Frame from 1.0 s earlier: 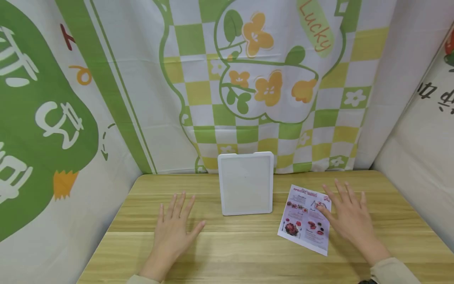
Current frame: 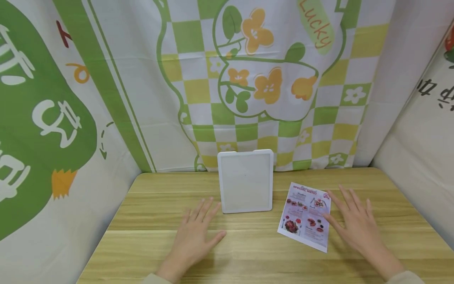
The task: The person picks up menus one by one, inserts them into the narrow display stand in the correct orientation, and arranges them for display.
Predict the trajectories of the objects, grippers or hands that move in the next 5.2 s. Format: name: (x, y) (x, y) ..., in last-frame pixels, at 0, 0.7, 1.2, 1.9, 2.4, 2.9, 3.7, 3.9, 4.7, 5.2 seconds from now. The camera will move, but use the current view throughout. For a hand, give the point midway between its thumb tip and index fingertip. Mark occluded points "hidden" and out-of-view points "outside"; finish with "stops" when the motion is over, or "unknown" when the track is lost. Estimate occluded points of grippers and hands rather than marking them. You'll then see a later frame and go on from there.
left hand: (217, 215) (238, 220) (261, 220) (276, 217) (280, 218) unknown
right hand: (317, 200) (319, 209) (316, 216) (314, 225) (312, 228) (314, 230) (316, 233) (316, 232) (316, 229) (318, 216)

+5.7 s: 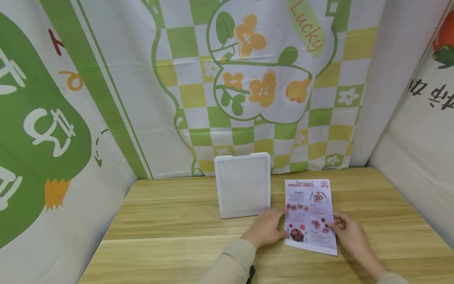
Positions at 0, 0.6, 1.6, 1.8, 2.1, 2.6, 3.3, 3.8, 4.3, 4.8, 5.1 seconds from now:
printed pink menu sheet: (309, 216) (311, 215) (305, 209) (300, 210) (290, 211) (267, 206) (252, 197) (247, 182) (247, 161) (246, 144) (243, 131)
left hand: (281, 219) (280, 212) (275, 211) (269, 212) (259, 214) (240, 212) (225, 204) (220, 190) (220, 173) (217, 155) (213, 144)
right hand: (321, 217) (325, 220) (318, 217) (313, 217) (302, 217) (281, 211) (269, 200) (263, 187) (264, 167) (264, 149) (261, 138)

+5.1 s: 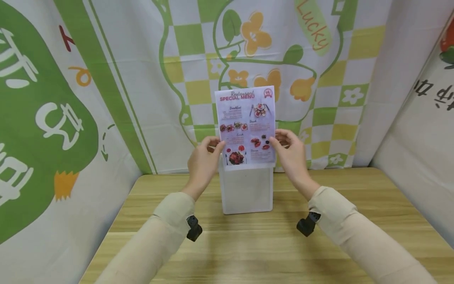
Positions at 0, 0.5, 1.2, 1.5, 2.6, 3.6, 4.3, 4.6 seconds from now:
printed pink menu sheet: (247, 129) (242, 114) (240, 113) (239, 114) (242, 128) (242, 142) (245, 151) (245, 156)
left hand: (218, 141) (215, 130) (214, 127) (213, 128) (216, 141) (216, 145) (217, 145) (216, 138)
right hand: (265, 136) (262, 123) (259, 119) (258, 120) (258, 133) (258, 143) (257, 134) (257, 139)

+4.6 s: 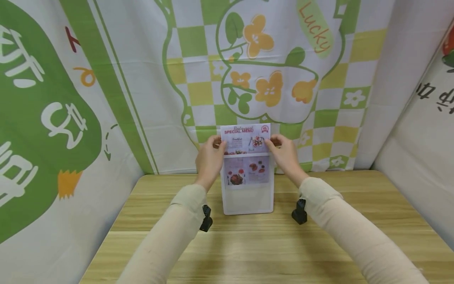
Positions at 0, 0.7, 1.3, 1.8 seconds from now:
printed pink menu sheet: (246, 157) (247, 164) (248, 169) (247, 177)
left hand: (218, 139) (220, 142) (222, 141) (219, 150)

